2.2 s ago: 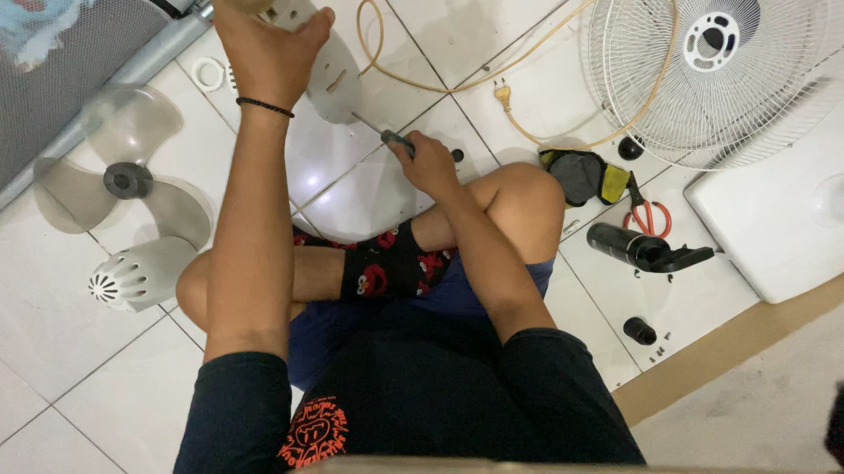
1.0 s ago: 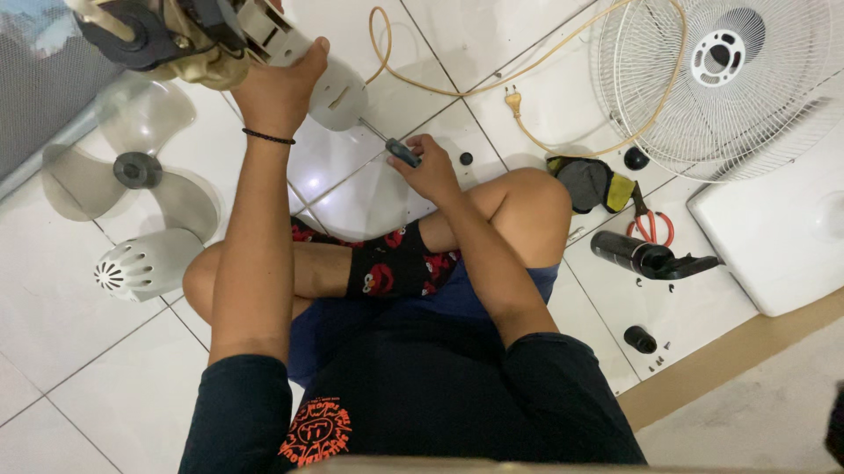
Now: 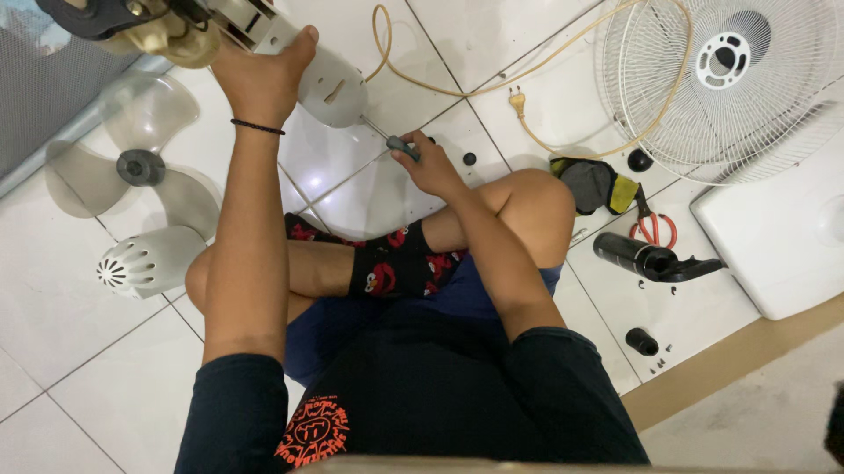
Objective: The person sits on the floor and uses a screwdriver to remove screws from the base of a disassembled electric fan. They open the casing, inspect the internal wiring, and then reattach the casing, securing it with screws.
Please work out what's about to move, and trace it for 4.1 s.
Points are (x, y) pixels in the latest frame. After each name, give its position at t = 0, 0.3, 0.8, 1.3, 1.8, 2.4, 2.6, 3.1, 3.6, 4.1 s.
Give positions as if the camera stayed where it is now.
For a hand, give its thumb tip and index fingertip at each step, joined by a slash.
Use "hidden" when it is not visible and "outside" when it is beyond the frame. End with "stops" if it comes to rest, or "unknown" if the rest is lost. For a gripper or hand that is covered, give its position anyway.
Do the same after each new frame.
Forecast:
white fan stand with motor and cord: (287, 50) (288, 51) (285, 50) (287, 52) (271, 49) (249, 51) (251, 50) (204, 147) (193, 164) (195, 168)
green-handled screwdriver: (396, 142) (397, 143) (396, 142) (391, 146) (386, 142) (380, 145) (379, 145) (410, 171) (401, 111) (394, 104)
left hand: (310, 31)/(264, 19) (310, 33)/(266, 16) (308, 32)/(264, 14) (311, 39)/(260, 19) (289, 25)/(251, 6) (264, 41)/outside (268, 42)/(192, 3) (213, 130)/(146, 120) (200, 148)/(131, 149) (198, 151)/(132, 153)
right hand: (394, 154)/(401, 142) (393, 156)/(391, 134) (393, 156)/(392, 131) (389, 157)/(387, 134) (382, 154)/(377, 131) (379, 156)/(378, 136) (378, 154)/(378, 134) (416, 182)/(421, 166) (401, 123)/(406, 111) (396, 117)/(402, 102)

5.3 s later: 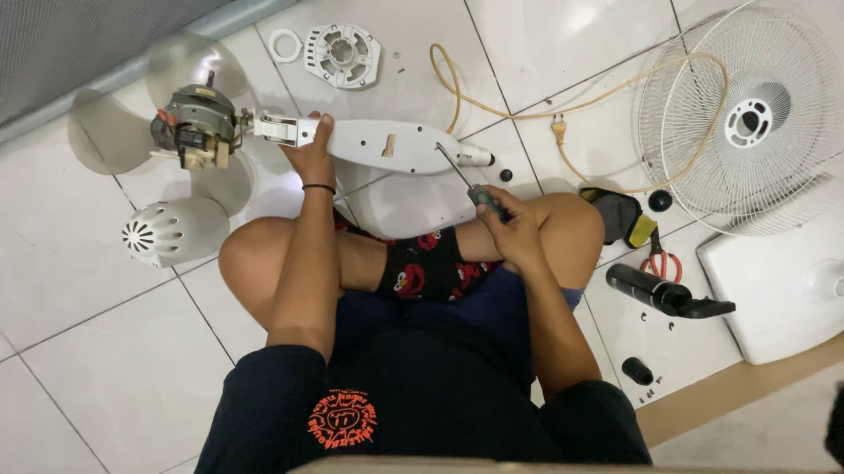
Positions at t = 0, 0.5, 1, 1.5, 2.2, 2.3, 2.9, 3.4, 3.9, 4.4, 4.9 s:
white fan stand with motor and cord: (336, 138) (341, 143) (345, 148) (353, 144) (359, 125) stops
green-handled screwdriver: (476, 192) (478, 196) (468, 194) (471, 191) (457, 201) (452, 202) (444, 212) (442, 215) (440, 216) (437, 214) (428, 205)
small metal screw: hidden hidden hidden hidden hidden hidden (406, 172) (397, 175) (394, 177) (391, 176) (387, 167)
left hand: (328, 121)/(286, 118) (328, 129)/(298, 121) (336, 133)/(320, 126) (338, 132)/(330, 131) (385, 157)/(404, 169) (391, 159)/(415, 169) (394, 172)/(404, 173) (388, 174)/(397, 174) (387, 176)/(395, 174) (383, 175)/(392, 175) (381, 170)/(389, 170)
right hand: (479, 209)/(481, 190) (481, 213)/(482, 196) (472, 210)/(471, 191) (475, 207)/(474, 189) (460, 216)/(460, 199) (456, 218)/(456, 201) (448, 227)/(444, 210) (448, 230)/(446, 210) (445, 230)/(443, 211) (443, 228)/(438, 211) (428, 218)/(432, 195)

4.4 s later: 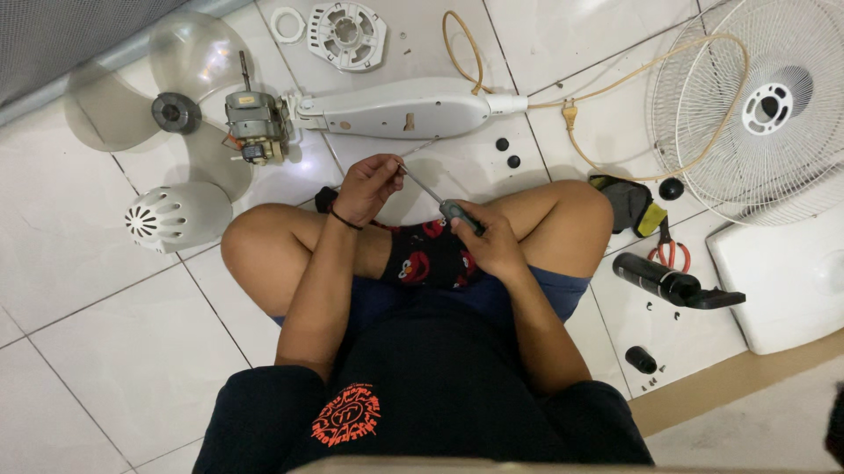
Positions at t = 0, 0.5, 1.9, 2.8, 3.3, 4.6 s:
white fan stand with motor and cord: (369, 111) (369, 111) (222, 79) (255, 80) (249, 105) (258, 63)
green-handled screwdriver: (447, 207) (438, 197) (448, 168) (439, 204) (424, 205) (395, 178)
left hand: (391, 163)/(400, 163) (389, 158)/(397, 157) (198, 50)/(151, 28) (251, 26)/(215, 28) (234, 59)/(161, 39) (262, 18)/(244, 12)
right hand: (453, 221)/(449, 203) (438, 210)/(443, 186) (457, 196)/(455, 163) (449, 223)/(443, 197) (433, 224)/(431, 195) (402, 196)/(401, 166)

